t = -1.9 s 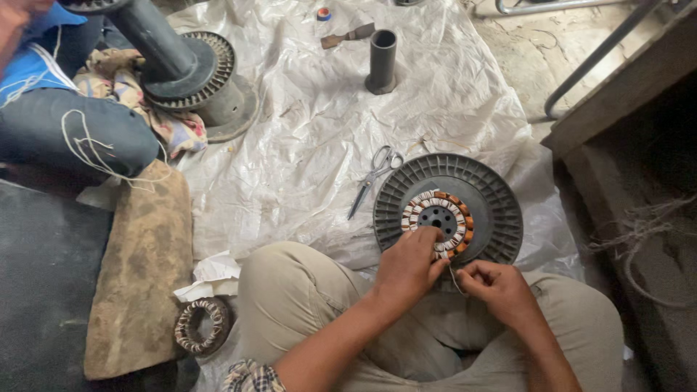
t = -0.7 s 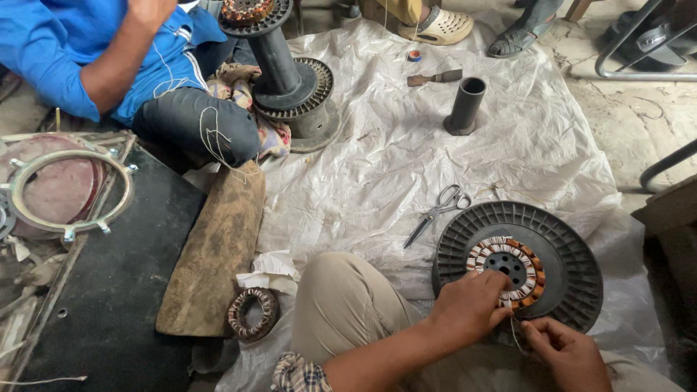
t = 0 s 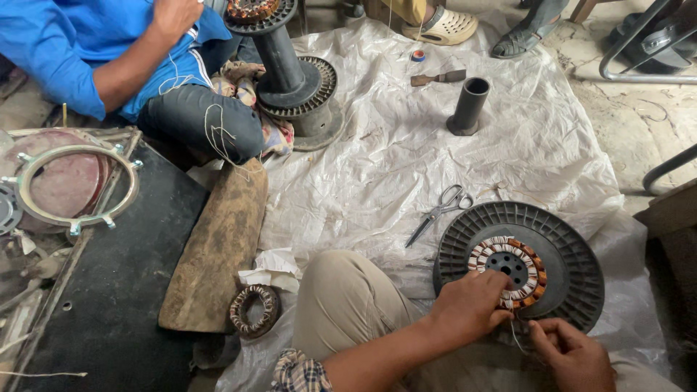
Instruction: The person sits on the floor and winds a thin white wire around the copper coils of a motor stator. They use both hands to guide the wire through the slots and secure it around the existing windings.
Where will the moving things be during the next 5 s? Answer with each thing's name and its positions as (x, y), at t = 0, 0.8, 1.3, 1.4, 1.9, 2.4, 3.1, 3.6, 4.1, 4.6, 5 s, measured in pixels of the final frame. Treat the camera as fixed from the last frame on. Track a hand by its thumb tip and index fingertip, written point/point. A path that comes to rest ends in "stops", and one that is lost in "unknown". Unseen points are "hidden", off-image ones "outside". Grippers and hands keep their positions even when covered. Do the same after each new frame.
thin white wire: (514, 335) (511, 335) (507, 315) (507, 314) (508, 311) (502, 308) (498, 306) (500, 308) (516, 343) (516, 364) (501, 386)
left hand: (511, 319)/(507, 287) (513, 314)/(505, 303) (512, 311)/(504, 298) (512, 309)/(505, 300) (512, 309)/(511, 296) (504, 300)/(506, 295) (495, 265)/(497, 266) (444, 237)/(451, 236) (423, 223)/(428, 215) (423, 222)/(422, 216) (484, 293)/(488, 283)
right hand: (527, 322)/(526, 321) (525, 323)/(531, 324) (504, 324)/(519, 331) (503, 326)/(518, 332) (504, 320)/(516, 327) (502, 320)/(510, 313) (499, 317)/(508, 319) (500, 318)/(511, 314) outside/(520, 391) outside outside

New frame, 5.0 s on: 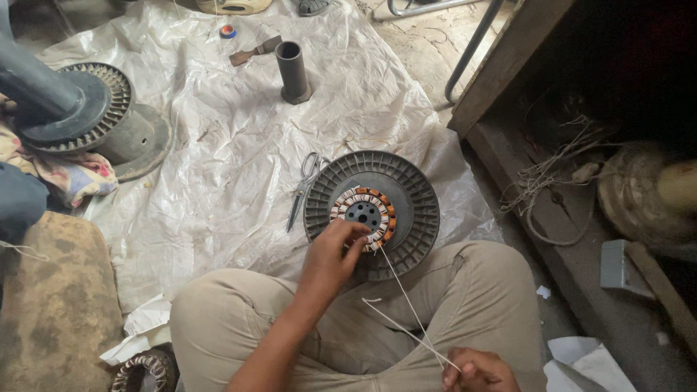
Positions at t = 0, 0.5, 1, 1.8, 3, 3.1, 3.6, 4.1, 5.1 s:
thin white wire: (409, 306) (400, 315) (414, 326) (431, 339) (446, 356) (442, 352) (426, 325) (438, 345) (433, 336)
left hand: (364, 241)/(364, 231) (366, 252)/(374, 238) (364, 251)/(371, 240) (379, 244)/(375, 231) (404, 254)/(397, 239) (404, 257)/(397, 240) (390, 248)/(381, 231) (383, 245)/(381, 226) (382, 256)/(377, 253)
right hand: (464, 366)/(450, 381) outside outside outside (523, 369)/(527, 360) (481, 340)/(485, 327) (402, 266)/(400, 262) (396, 271)/(397, 270) (414, 266)/(415, 267)

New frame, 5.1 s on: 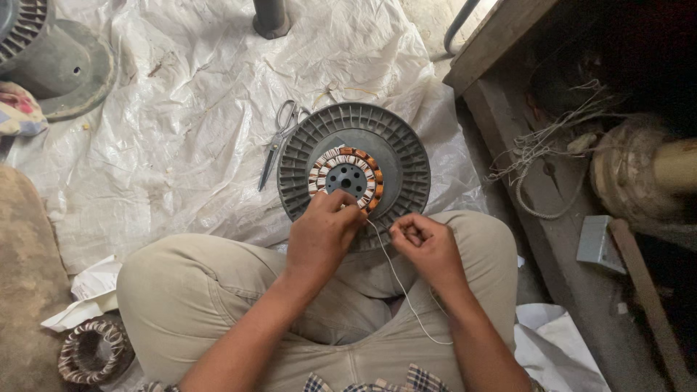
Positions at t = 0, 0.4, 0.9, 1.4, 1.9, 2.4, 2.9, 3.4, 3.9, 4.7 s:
thin white wire: (409, 303) (410, 304) (411, 303) (412, 307) (412, 308) (411, 307) (366, 228) (367, 222) (366, 219) (380, 261)
left hand: (363, 222)/(358, 219) (364, 216)/(359, 208) (365, 220)/(359, 197) (364, 223)/(357, 210) (364, 224)/(354, 214) (363, 223)/(353, 216) (363, 222)/(356, 214) (363, 222)/(355, 213) (361, 219)/(355, 193) (359, 202)/(359, 198)
right hand: (395, 232)/(395, 233) (392, 235)/(392, 241) (395, 228)/(401, 243) (395, 227)/(404, 241) (392, 228)/(395, 240) (378, 238)/(371, 233) (365, 241)/(372, 237) (370, 230)/(379, 227) (370, 223)/(378, 216) (378, 230)/(390, 196)

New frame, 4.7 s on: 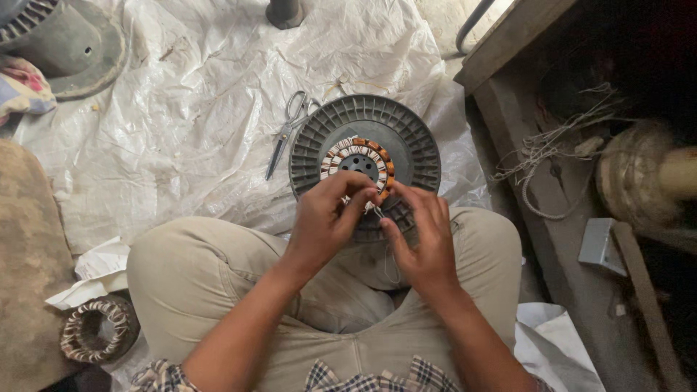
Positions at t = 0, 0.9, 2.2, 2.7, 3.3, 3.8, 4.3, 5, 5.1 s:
thin white wire: (387, 253) (445, 275) (404, 260) (384, 227) (384, 229) (382, 227) stops
left hand: (368, 193)/(368, 190) (375, 211)/(374, 196) (373, 215)/(371, 194) stops
right hand: (386, 223)/(399, 189) (692, 340)/(670, 341) (404, 219)/(411, 215) (392, 238)/(397, 231) (396, 242)/(398, 237) (387, 240)/(397, 240) (386, 236)/(396, 237) stops

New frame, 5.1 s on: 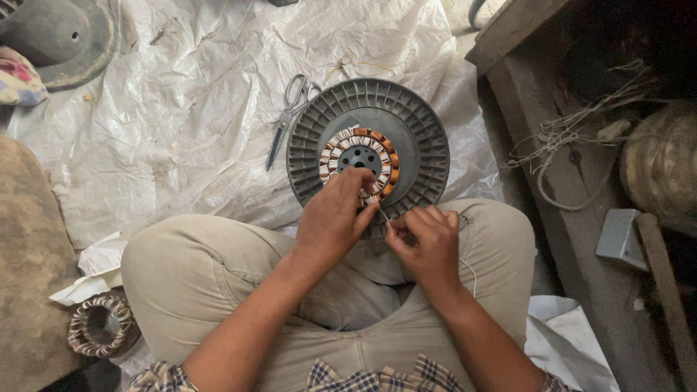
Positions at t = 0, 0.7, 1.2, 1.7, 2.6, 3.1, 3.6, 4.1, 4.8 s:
thin white wire: (386, 217) (386, 216) (387, 217) (384, 216) (384, 219) (410, 259) (401, 245) (390, 226) (387, 223)
left hand: (376, 207)/(369, 179) (367, 193)/(365, 180) (367, 193)/(369, 181) (366, 195)/(368, 181) (376, 205)/(376, 195) (383, 204)/(377, 196) (390, 209)/(384, 205) (373, 197)/(371, 192) (374, 196)/(375, 187)
right hand: (387, 228)/(398, 230) (389, 227)/(399, 231) (390, 227)/(400, 231) (387, 222)/(393, 221) (394, 229)/(400, 223) (411, 220)/(417, 215) (404, 227)/(406, 222) (402, 223)/(402, 230) (397, 218)/(401, 213)

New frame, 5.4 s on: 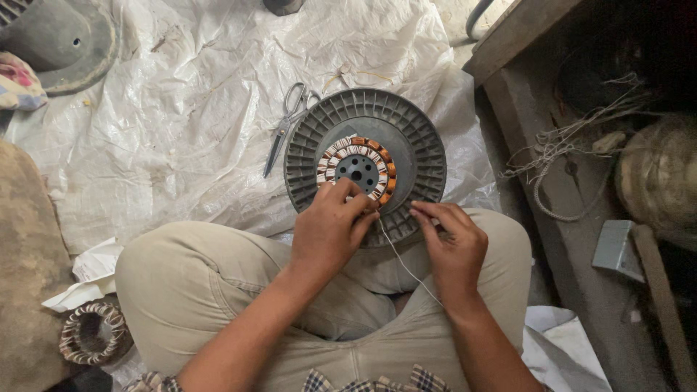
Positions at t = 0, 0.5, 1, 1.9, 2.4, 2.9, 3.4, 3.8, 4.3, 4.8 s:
thin white wire: (405, 268) (406, 267) (402, 260) (407, 269) (406, 269) (405, 268) (391, 242) (382, 225) (378, 219) (385, 235)
left hand: (376, 218)/(371, 208) (376, 216)/(369, 211) (375, 217)/(369, 211) (374, 219)/(367, 198) (374, 217)/(367, 201) (376, 218)/(367, 200) (375, 212)/(365, 199) (374, 205)/(377, 187) (372, 197)/(373, 190) (361, 188)/(369, 185)
right hand: (415, 215)/(416, 201) (407, 220)/(409, 211) (399, 218)/(401, 209) (402, 226)/(402, 217) (404, 226)/(404, 216) (402, 219)/(404, 209) (394, 227)/(401, 220) (386, 229)/(395, 230) (383, 229)/(388, 216) (374, 239)/(384, 206)

